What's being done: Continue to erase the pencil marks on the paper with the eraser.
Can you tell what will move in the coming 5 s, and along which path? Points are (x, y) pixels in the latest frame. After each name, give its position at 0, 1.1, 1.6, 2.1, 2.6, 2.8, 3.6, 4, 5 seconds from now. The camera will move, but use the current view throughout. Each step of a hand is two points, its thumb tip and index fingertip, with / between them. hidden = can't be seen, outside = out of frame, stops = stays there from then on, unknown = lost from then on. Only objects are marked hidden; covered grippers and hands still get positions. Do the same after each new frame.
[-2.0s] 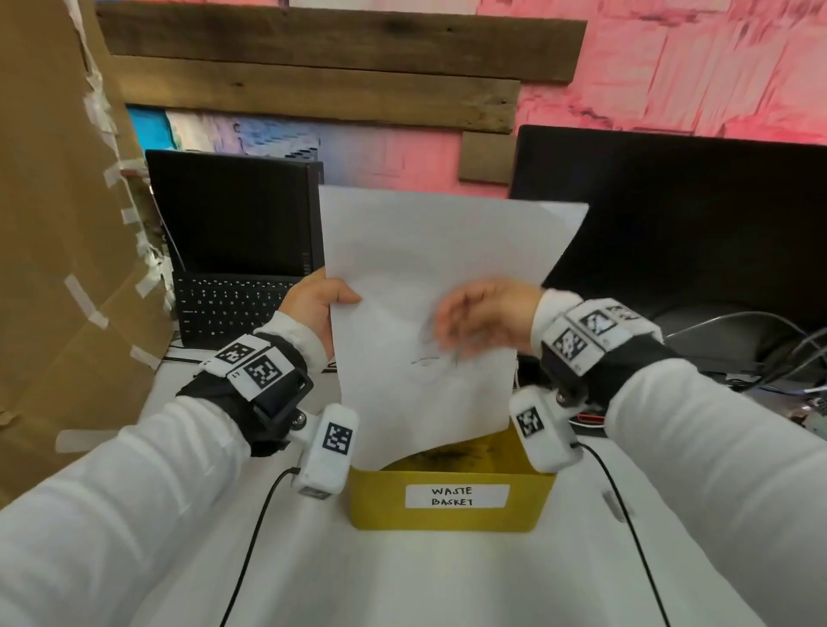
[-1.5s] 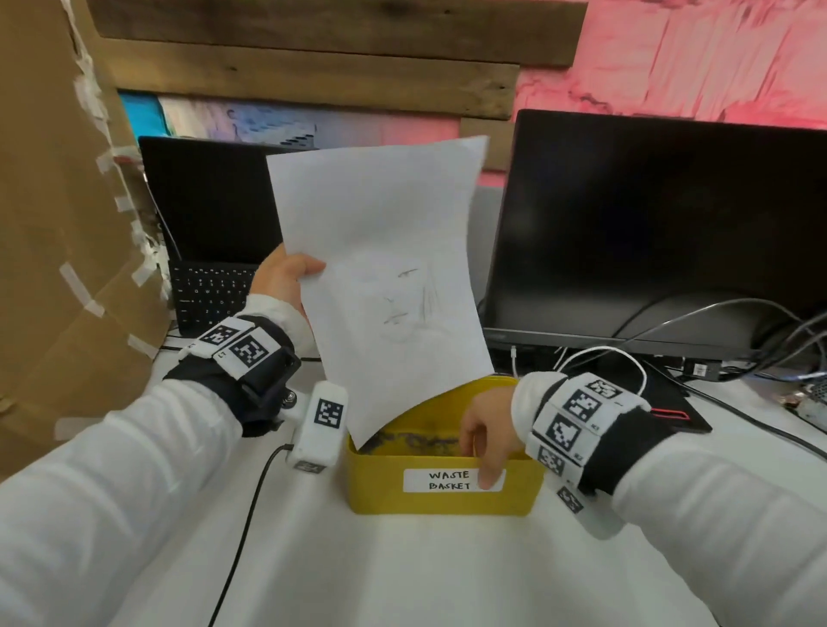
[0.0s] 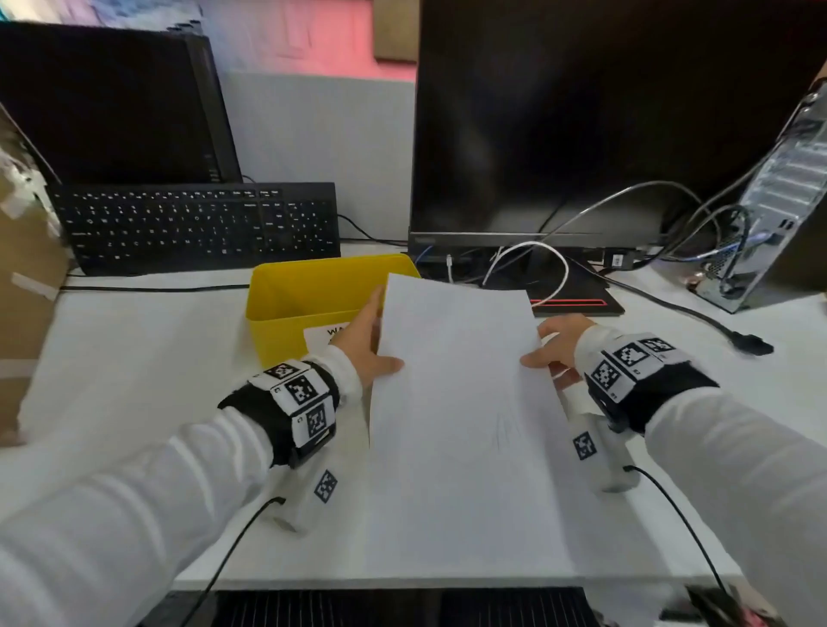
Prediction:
white paper with pencil sketch: (463, 407) (446, 420) (449, 418) (444, 417) stops
small white eraser: hidden (534, 367) (517, 333) (448, 371) (433, 387) (432, 390) (431, 403) (431, 399) (436, 405)
left hand: (408, 360)/(383, 290) (413, 446)/(423, 376) (419, 450)/(420, 376) stops
right hand: (526, 371)/(527, 349) (543, 365)/(526, 355) (522, 346)/(506, 320) (441, 374)/(446, 365) (427, 396)/(425, 385) (426, 400)/(425, 388) (431, 411)/(421, 405) (433, 408)/(422, 405) (440, 412)/(431, 408)

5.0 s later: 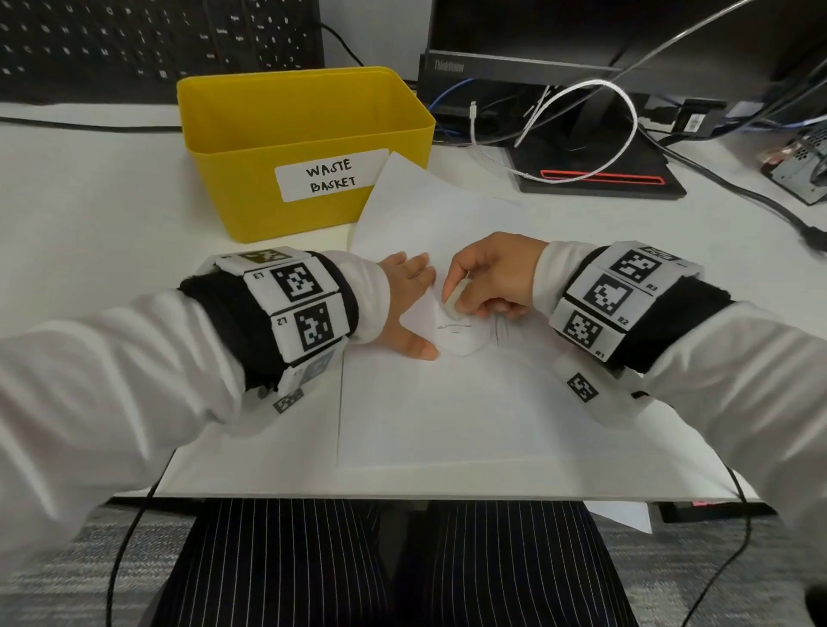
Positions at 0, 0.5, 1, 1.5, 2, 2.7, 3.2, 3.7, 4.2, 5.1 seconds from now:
small white eraser: (456, 299) (461, 281) (465, 300) (458, 298) (476, 261) (467, 275) (474, 294) (474, 283) (477, 292) (478, 281)
left hand: (434, 352)/(428, 262) (434, 352)/(426, 262) (433, 353)/(428, 263) (434, 353)/(430, 263) (450, 327)/(433, 266) (440, 344)/(439, 264) stops
right hand: (456, 307)/(445, 301) (456, 293)/(455, 287) (462, 306)/(457, 303) (454, 306)/(447, 304) (485, 253)/(467, 257) (468, 280)/(467, 279) (473, 292)/(472, 292) (473, 275)/(470, 276) (476, 287)/(475, 290) (471, 285)/(474, 280)

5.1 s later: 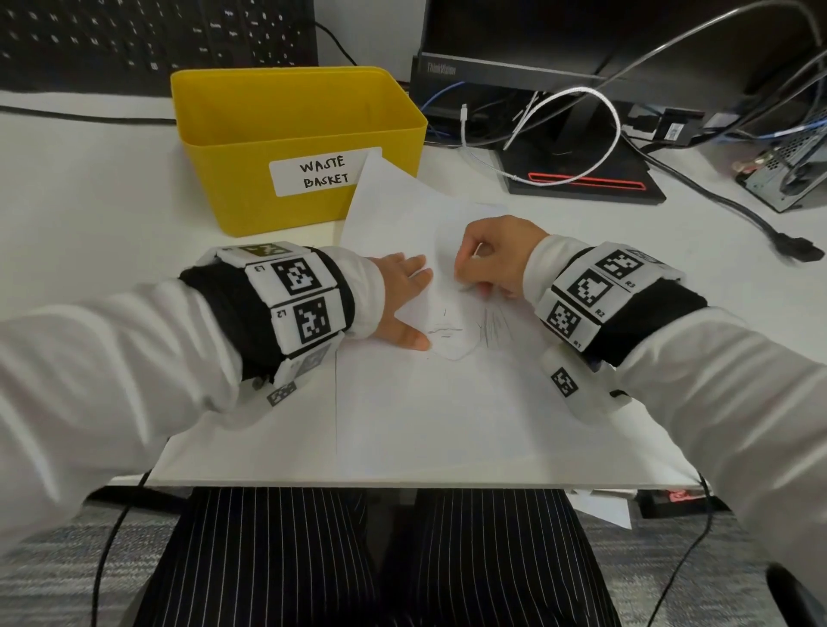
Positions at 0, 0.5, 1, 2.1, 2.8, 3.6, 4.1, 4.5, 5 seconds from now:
small white eraser: (467, 278) (460, 285) hidden (467, 271) (487, 300) (490, 295) (480, 273) (485, 268) (483, 253)
left hand: (426, 342)/(426, 264) (424, 343)/(427, 264) (426, 342)/(426, 262) (443, 349)/(451, 278) (439, 361)/(446, 275) stops
right hand: (460, 281)/(463, 277) (451, 285)/(461, 281) (462, 280)/(470, 276) (466, 266)/(459, 260) (483, 293)/(479, 294) (488, 291)/(487, 293) (477, 271)/(480, 270) (476, 271)/(481, 270) (486, 247)/(480, 248)

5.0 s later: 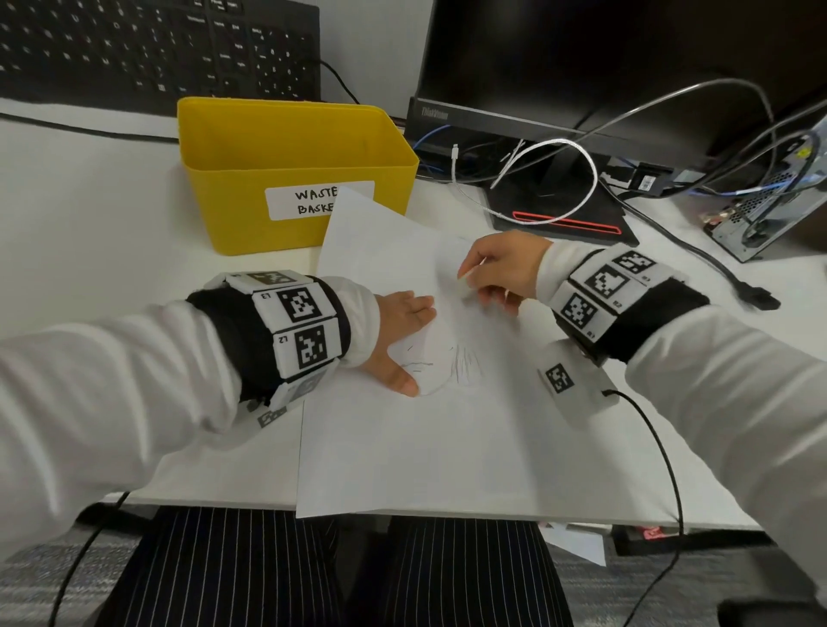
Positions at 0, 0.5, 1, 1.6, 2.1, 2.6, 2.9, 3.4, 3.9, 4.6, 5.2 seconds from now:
small white eraser: (465, 286) (456, 293) (456, 297) (439, 291) (458, 303) (459, 293) (462, 315) (457, 333) (454, 329) (451, 336) (462, 369)
left hand: (415, 387)/(429, 300) (415, 387)/(427, 299) (415, 387)/(427, 298) (412, 388)/(426, 300) (413, 388)/(431, 299) (411, 388)/(432, 303) (410, 395)/(434, 304) (414, 395)/(434, 302) (442, 397)/(444, 313) (434, 398)/(435, 302) (434, 398)/(435, 301)
right hand: (468, 281)/(463, 281) (450, 301)/(450, 300) (450, 300)/(450, 296) (435, 294)/(437, 293) (451, 301)/(452, 298) (457, 299)/(457, 296) (456, 318)/(460, 316) (453, 333)/(459, 332) (453, 333)/(454, 329) (448, 338)/(454, 331) (459, 370)/(461, 368)

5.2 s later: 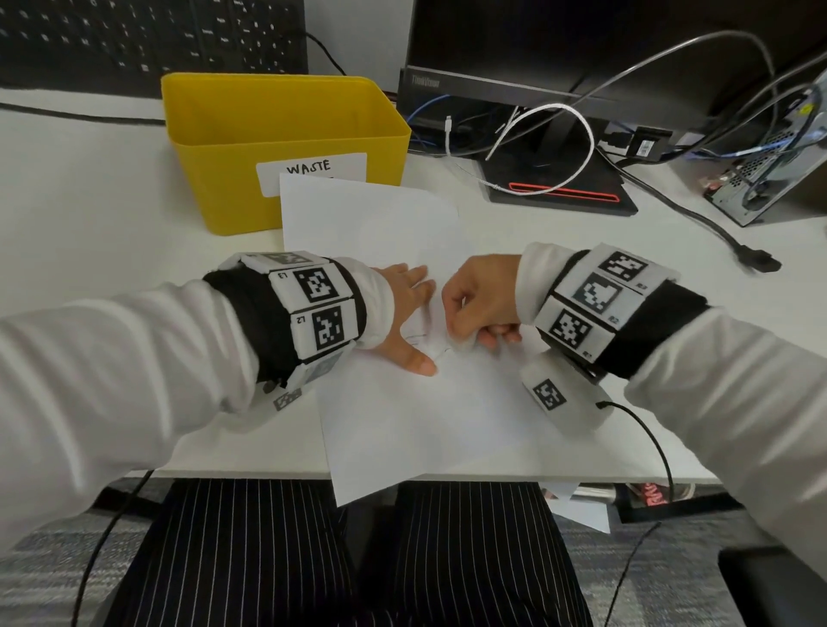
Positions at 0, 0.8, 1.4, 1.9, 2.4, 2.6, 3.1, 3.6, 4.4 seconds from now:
small white eraser: (461, 339) (454, 311) (464, 333) (455, 302) (456, 298) (473, 332) (477, 331) (475, 335) (460, 325)
right hand: (459, 339)/(461, 338) (454, 309)/(454, 308) (459, 330)/(455, 330) (444, 289)/(446, 285) (449, 284)/(447, 277) (466, 322)/(461, 314) (465, 313)/(465, 310) (465, 320)/(465, 316) (458, 312)/(452, 303)

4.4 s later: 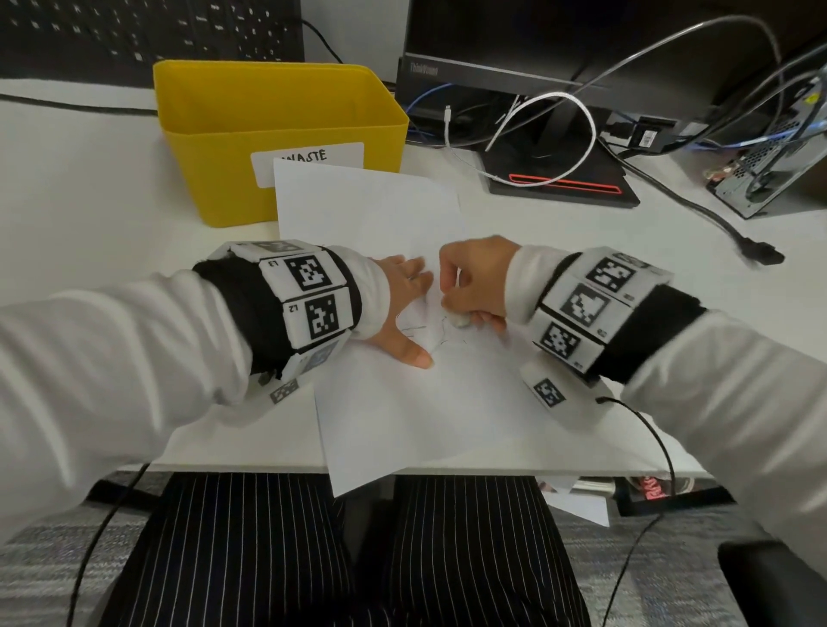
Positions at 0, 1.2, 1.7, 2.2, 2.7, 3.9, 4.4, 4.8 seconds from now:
small white eraser: (459, 318) (447, 307) (450, 329) (446, 334) (445, 305) (448, 325) (406, 328) (396, 336)
left hand: (430, 361)/(428, 267) (429, 359)/(430, 267) (430, 360)/(429, 267) (431, 360)/(427, 269) (431, 359)/(430, 268) (398, 364)/(390, 263) (396, 365)/(392, 269) (399, 369)/(396, 271)
right hand: (457, 305)/(451, 296) (445, 288)/(444, 297) (448, 313)/(442, 317) (443, 311)/(444, 321) (438, 283)/(441, 289) (443, 302)/(433, 306) (400, 328)/(406, 313) (395, 333)/(401, 322)

